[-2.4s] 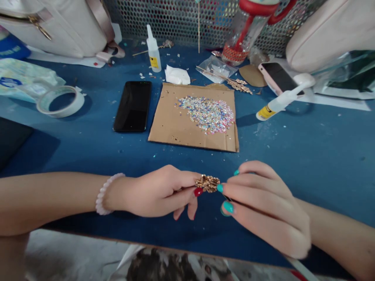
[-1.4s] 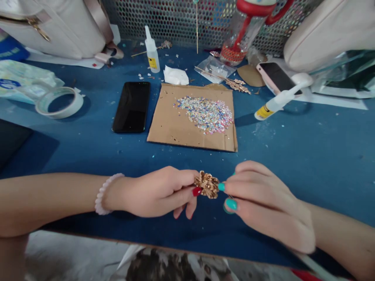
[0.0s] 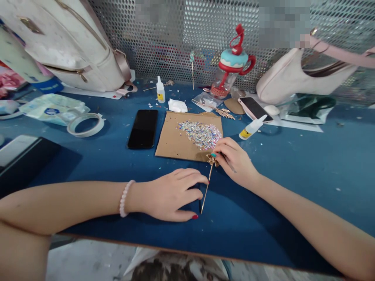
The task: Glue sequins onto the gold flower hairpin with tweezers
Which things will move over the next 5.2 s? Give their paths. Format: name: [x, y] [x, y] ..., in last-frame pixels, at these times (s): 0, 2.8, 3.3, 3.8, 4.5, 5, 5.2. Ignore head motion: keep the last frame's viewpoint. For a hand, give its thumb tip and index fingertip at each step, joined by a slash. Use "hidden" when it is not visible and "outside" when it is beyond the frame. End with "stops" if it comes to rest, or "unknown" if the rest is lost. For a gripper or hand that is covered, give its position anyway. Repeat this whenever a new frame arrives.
gold flower hairpin: [212, 163] [206, 158] [206, 158] [206, 158] [206, 158] [214, 162] [214, 162]
metal tweezers: [229, 163] [188, 185] [188, 185] [188, 185] [188, 185] hidden hidden
glue bottle with yellow label: [252, 128] [251, 126] [251, 127] [252, 126] [227, 142] [235, 139] [235, 139]
right hand: [216, 153]/[213, 157] [244, 132]/[248, 121] [242, 133]/[248, 119] [242, 133]/[249, 119] [229, 146]/[231, 137] [237, 136]/[237, 134] [237, 136]/[235, 135]

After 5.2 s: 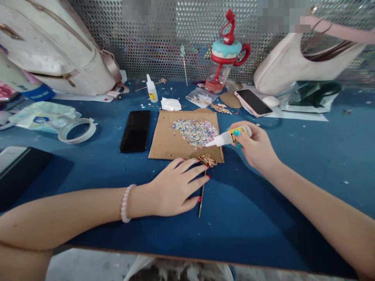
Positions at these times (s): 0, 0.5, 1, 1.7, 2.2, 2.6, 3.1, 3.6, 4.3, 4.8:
gold flower hairpin: [207, 162] [201, 159] [201, 157] stops
glue bottle with yellow label: [231, 136] [228, 139] [226, 144] [211, 137] [214, 136] stops
right hand: [231, 132]/[230, 131] [227, 137]/[227, 134] [221, 148]/[223, 142] [201, 142]/[209, 142] [203, 138]/[209, 141] [203, 136]/[210, 139] [203, 132]/[214, 140] [204, 131]/[215, 138] [208, 130]/[214, 138] [208, 134]/[212, 137]

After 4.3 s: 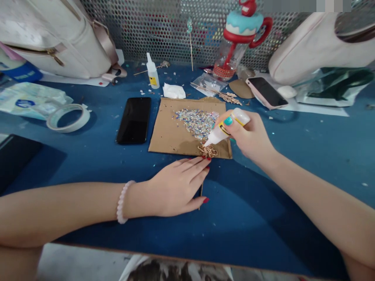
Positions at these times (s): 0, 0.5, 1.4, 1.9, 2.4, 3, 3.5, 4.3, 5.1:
gold flower hairpin: [207, 152] [207, 151] [209, 151] [209, 151] [207, 159] [206, 160] [206, 160] [203, 182] [202, 182]
glue bottle with yellow label: [227, 127] [227, 129] [227, 129] [228, 127] [228, 127] [227, 128] [227, 129] [237, 151] [239, 162]
left hand: [208, 196]/[208, 169] [199, 190]/[207, 167] [190, 181]/[200, 163] [191, 174]/[197, 160] [184, 165]/[182, 163] [169, 140]/[175, 142] [176, 154]/[183, 151] [178, 176]/[187, 173] [179, 174]/[182, 176]
right hand: [222, 121]/[225, 131] [219, 126]/[223, 129] [216, 124]/[223, 129] [218, 120]/[225, 126] [221, 120]/[226, 127] [219, 121]/[224, 128] [219, 124]/[224, 129] [237, 157]/[228, 149] [237, 167]/[231, 158]

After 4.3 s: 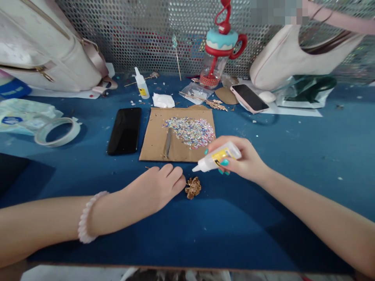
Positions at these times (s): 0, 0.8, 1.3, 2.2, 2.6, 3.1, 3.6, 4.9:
gold flower hairpin: [193, 187] [192, 188] [193, 188] [193, 184] [194, 180] stops
glue bottle with yellow label: [219, 157] [223, 167] [225, 166] [221, 164] [222, 164] [221, 163] [224, 164] [223, 169]
left hand: [169, 183]/[178, 179] [170, 181]/[174, 182] [170, 179]/[173, 184] [179, 180]/[184, 183] [179, 178]/[183, 182] stops
right hand: [218, 162]/[211, 155] [221, 171]/[216, 163] [221, 170]/[217, 162] [219, 168]/[214, 163] [220, 165]/[215, 162] [219, 168]/[214, 162] [222, 169]/[215, 163] [218, 178]/[214, 164]

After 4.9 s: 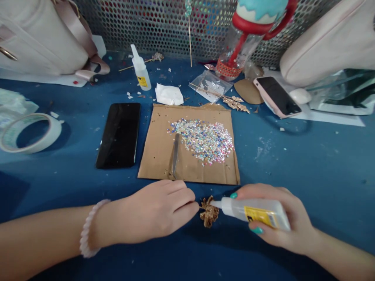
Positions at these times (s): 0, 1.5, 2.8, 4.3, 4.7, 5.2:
right hand: [244, 221]/[240, 201] [242, 220]/[239, 199] [241, 214]/[238, 199] [243, 207]/[239, 195] [244, 224]/[236, 199] [245, 224]/[237, 200]

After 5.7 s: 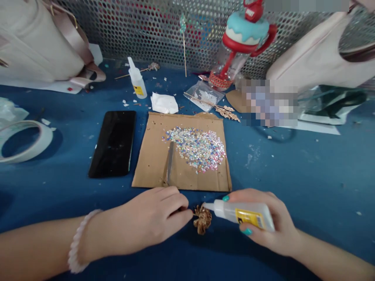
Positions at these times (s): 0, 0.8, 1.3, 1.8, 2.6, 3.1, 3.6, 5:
gold flower hairpin: [202, 219] [202, 219] [202, 218] [202, 218] [202, 218] [202, 218] [201, 217] [210, 214]
glue bottle with yellow label: [242, 213] [241, 210] [242, 210] [246, 211] [240, 210] [244, 216] [244, 215] [249, 219]
left hand: [182, 214]/[185, 216] [182, 214]/[186, 216] [182, 214]/[185, 215] [181, 214]/[183, 217] [180, 214]/[182, 218] [182, 215]/[181, 218] [182, 214]/[182, 219] [186, 250]/[200, 232]
right hand: [235, 222]/[231, 205] [236, 217]/[232, 203] [236, 217]/[233, 203] [246, 215]/[237, 202] [232, 215]/[229, 205] [236, 223]/[232, 205] [235, 224]/[229, 203] [242, 223]/[236, 204]

